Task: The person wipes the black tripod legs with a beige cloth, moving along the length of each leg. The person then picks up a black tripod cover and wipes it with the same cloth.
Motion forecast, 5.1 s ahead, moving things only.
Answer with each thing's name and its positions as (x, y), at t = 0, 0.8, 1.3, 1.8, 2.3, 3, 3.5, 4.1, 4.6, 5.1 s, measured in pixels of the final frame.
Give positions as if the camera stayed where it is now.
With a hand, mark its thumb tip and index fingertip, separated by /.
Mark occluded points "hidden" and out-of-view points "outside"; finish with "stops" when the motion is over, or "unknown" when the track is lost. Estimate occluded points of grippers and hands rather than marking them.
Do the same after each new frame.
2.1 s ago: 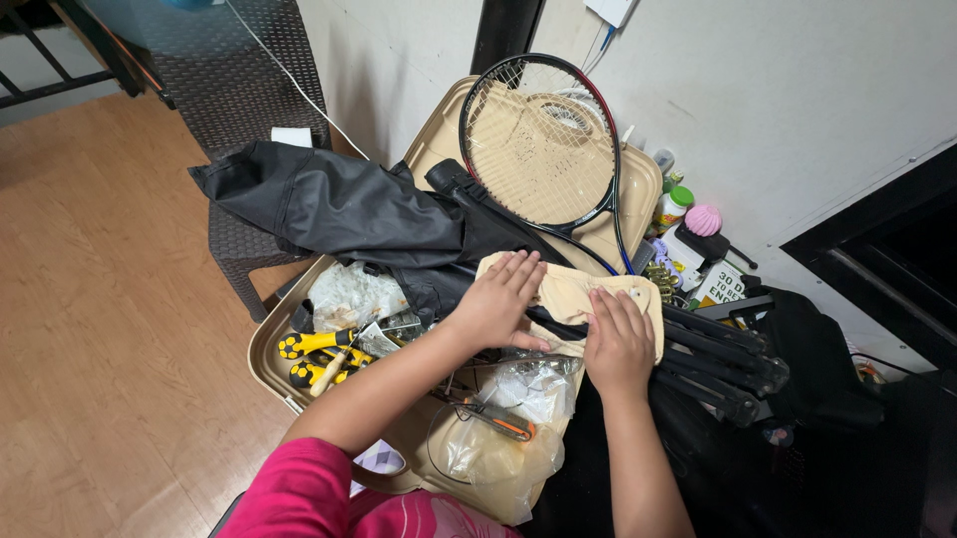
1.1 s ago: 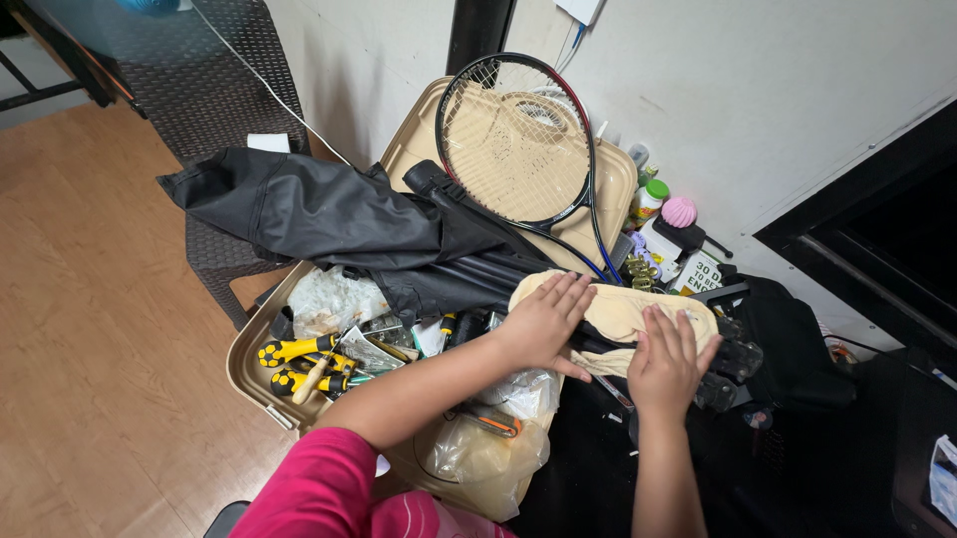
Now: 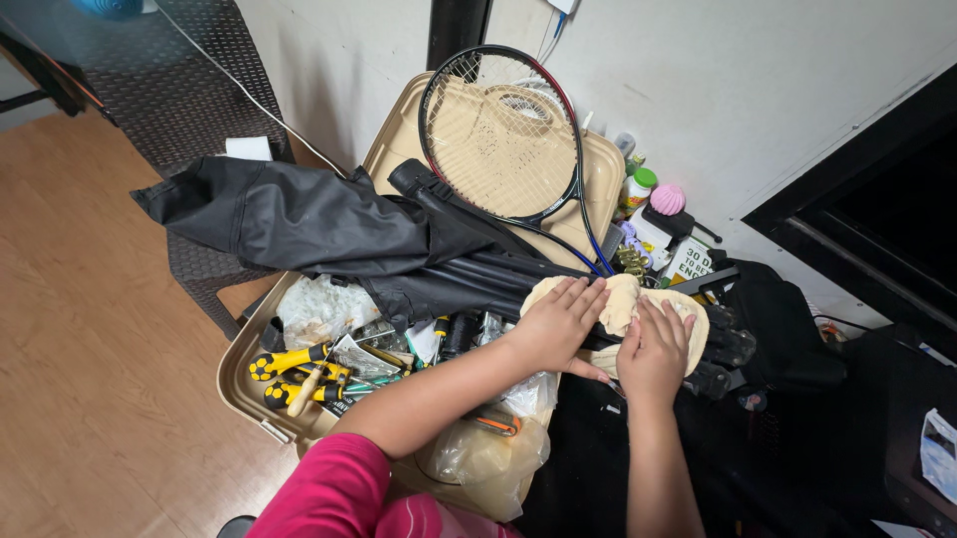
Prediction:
beige cloth: (619, 314) (552, 299) (515, 291) (514, 289) (528, 292) (563, 302) (590, 307) (623, 314) stops
left hand: (603, 382)/(599, 289) (533, 356)/(522, 269) (506, 353)/(490, 261) (507, 354)/(491, 259) (509, 350)/(495, 259) (535, 355)/(524, 267) (563, 364)/(553, 273) (596, 376)/(589, 281) (592, 381)/(595, 284) (581, 376)/(589, 289)
right hand: (635, 321)/(637, 303) (572, 310)/(572, 291) (527, 306)/(528, 283) (521, 324)/(523, 284) (537, 327)/(547, 282) (581, 334)/(596, 293) (604, 337)/(626, 299) (630, 346)/(659, 306) (618, 352)/(664, 311) (608, 352)/(660, 311)

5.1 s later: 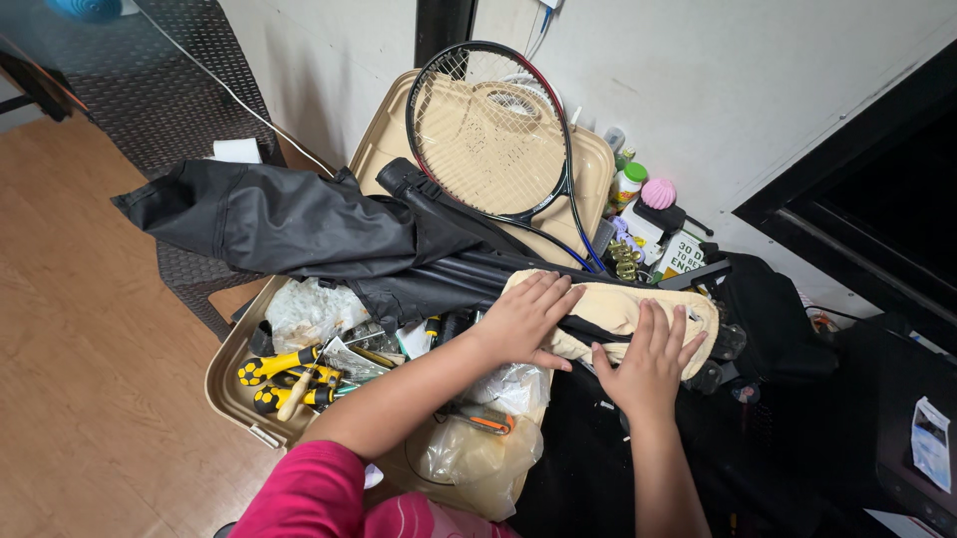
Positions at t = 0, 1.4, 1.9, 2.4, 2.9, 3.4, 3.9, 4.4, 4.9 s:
beige cloth: (610, 312) (526, 294) (497, 285) (497, 283) (528, 292) (576, 300) (612, 307) (632, 316) (614, 312)
left hand: (570, 371)/(577, 283) (501, 343)/(495, 259) (479, 343)/(469, 257) (485, 340)/(473, 255) (521, 353)/(512, 262) (565, 369)/(559, 272) (597, 383)/(599, 283) (618, 391)/(622, 293) (601, 383)/(601, 287)
right hand: (597, 346)/(648, 304) (516, 337)/(555, 283) (483, 334)/(515, 275) (494, 326)/(510, 270) (521, 331)/(546, 278) (566, 333)/(594, 284) (598, 340)/(632, 295) (614, 343)/(654, 301) (590, 341)/(635, 295)

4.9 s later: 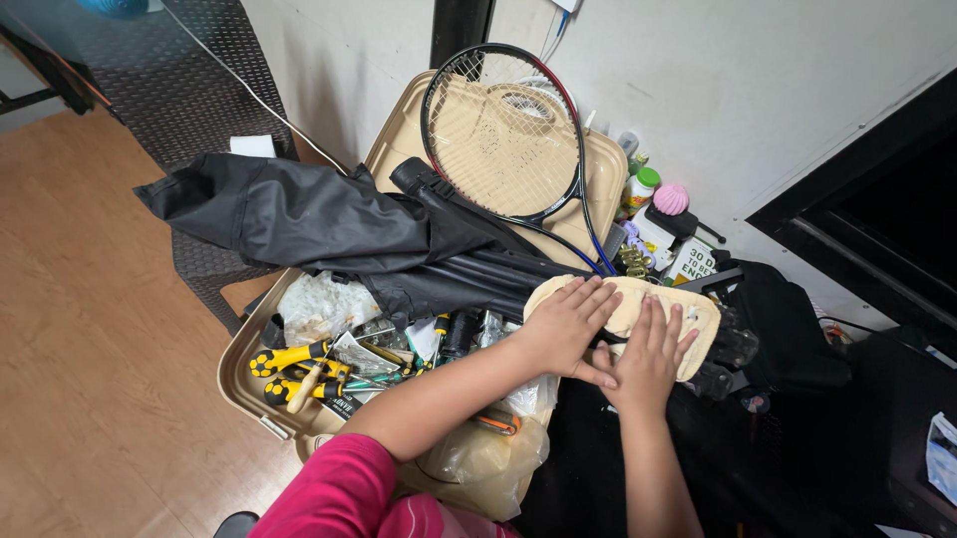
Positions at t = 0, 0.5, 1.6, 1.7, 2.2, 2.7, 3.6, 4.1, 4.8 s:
beige cloth: (627, 317) (594, 309) (529, 297) (525, 295) (512, 296) (510, 299) (563, 317) (592, 327) (646, 343)
left hand: (612, 388)/(614, 291) (579, 384)/(581, 288) (513, 365)/(510, 273) (509, 364)/(505, 273) (498, 367)/(494, 275) (494, 387)/(490, 296) (539, 409)/(542, 310) (564, 415)/(574, 319) (613, 424)/(627, 329)
right hand: (601, 346)/(648, 301) (564, 346)/(613, 299) (505, 339)/(541, 284) (502, 338)/(537, 283) (493, 342)/(520, 285) (500, 356)/(516, 302) (549, 358)/(570, 315) (574, 361)/(602, 324) (642, 377)/(660, 337)

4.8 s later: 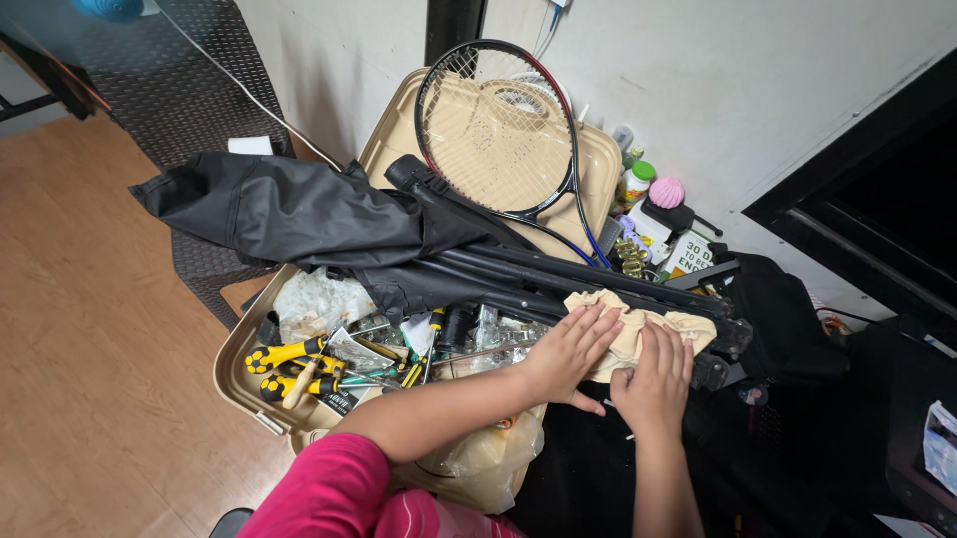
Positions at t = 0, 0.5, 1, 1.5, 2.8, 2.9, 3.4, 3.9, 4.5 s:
beige cloth: (632, 332) (625, 331) (577, 322) (548, 314) (494, 302) (495, 303) (514, 309) (554, 315) (579, 318)
left hand: (602, 413)/(614, 319) (601, 407)/(606, 316) (560, 396)/(552, 303) (539, 387)/(527, 295) (483, 373)/(470, 288) (484, 374)/(471, 290) (497, 376)/(490, 295) (539, 387)/(532, 304) (560, 399)/(556, 309)
right hand: (630, 367)/(646, 326) (608, 361)/(635, 328) (568, 359)/(589, 317) (543, 354)/(560, 311) (493, 353)/(499, 303) (495, 353)/(501, 304) (512, 355)/(523, 307) (542, 354)/(562, 316) (562, 356)/(586, 320)

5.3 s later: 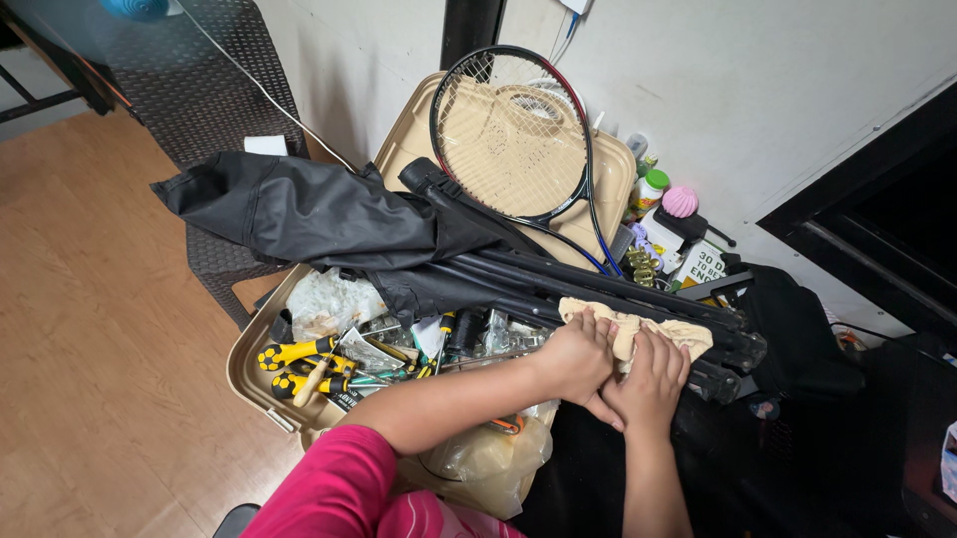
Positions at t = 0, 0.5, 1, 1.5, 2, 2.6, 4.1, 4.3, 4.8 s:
beige cloth: (628, 333) (618, 337) (581, 328) (536, 320) (513, 314) (516, 312) (602, 331) (619, 333) (639, 343)
left hand: (609, 431)/(603, 327) (598, 422)/(591, 328) (558, 407)/(553, 320) (518, 399)/(510, 315) (501, 386)/(483, 308) (479, 341)/(493, 306) (561, 364)/(581, 323) (575, 365)/(597, 327) (596, 370)/(618, 332)
right hand: (607, 359)/(637, 332) (599, 357)/(624, 331) (563, 359)/(587, 328) (525, 357)/(543, 322) (505, 364)/(516, 319) (507, 351)/(519, 313) (590, 362)/(611, 331) (601, 361)/(626, 332) (615, 367)/(647, 338)

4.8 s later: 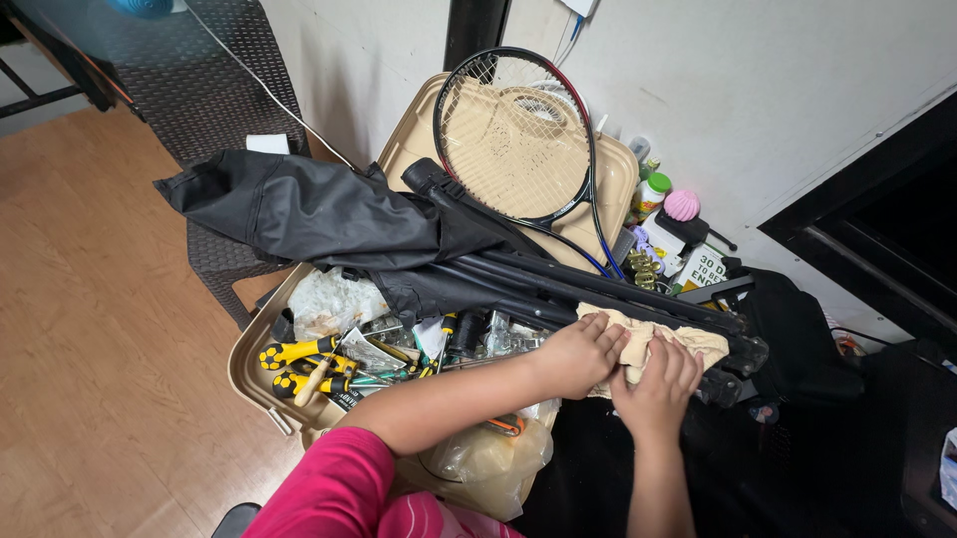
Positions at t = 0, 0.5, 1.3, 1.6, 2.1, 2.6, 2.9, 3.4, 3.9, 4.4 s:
beige cloth: (643, 342) (635, 343) (577, 328) (544, 322) (520, 313) (535, 314) (566, 322) (604, 331) (631, 339) (636, 343)
left hand: (600, 369)/(623, 332) (583, 379)/(614, 331) (536, 361)/(558, 314) (500, 359)/(525, 310) (476, 351)/(497, 304) (498, 347)/(517, 307) (528, 353)/(546, 314) (567, 361)/(585, 322) (595, 363)/(610, 329) (596, 372)/(617, 335)
right hand: (618, 366)/(651, 337) (606, 366)/(643, 339) (556, 363)/(584, 327) (531, 361)/(552, 323) (511, 357)/(522, 318) (525, 354)/(540, 319) (553, 358)/(571, 324) (592, 361)/(611, 334) (614, 362)/(639, 336) (611, 359)/(646, 335)

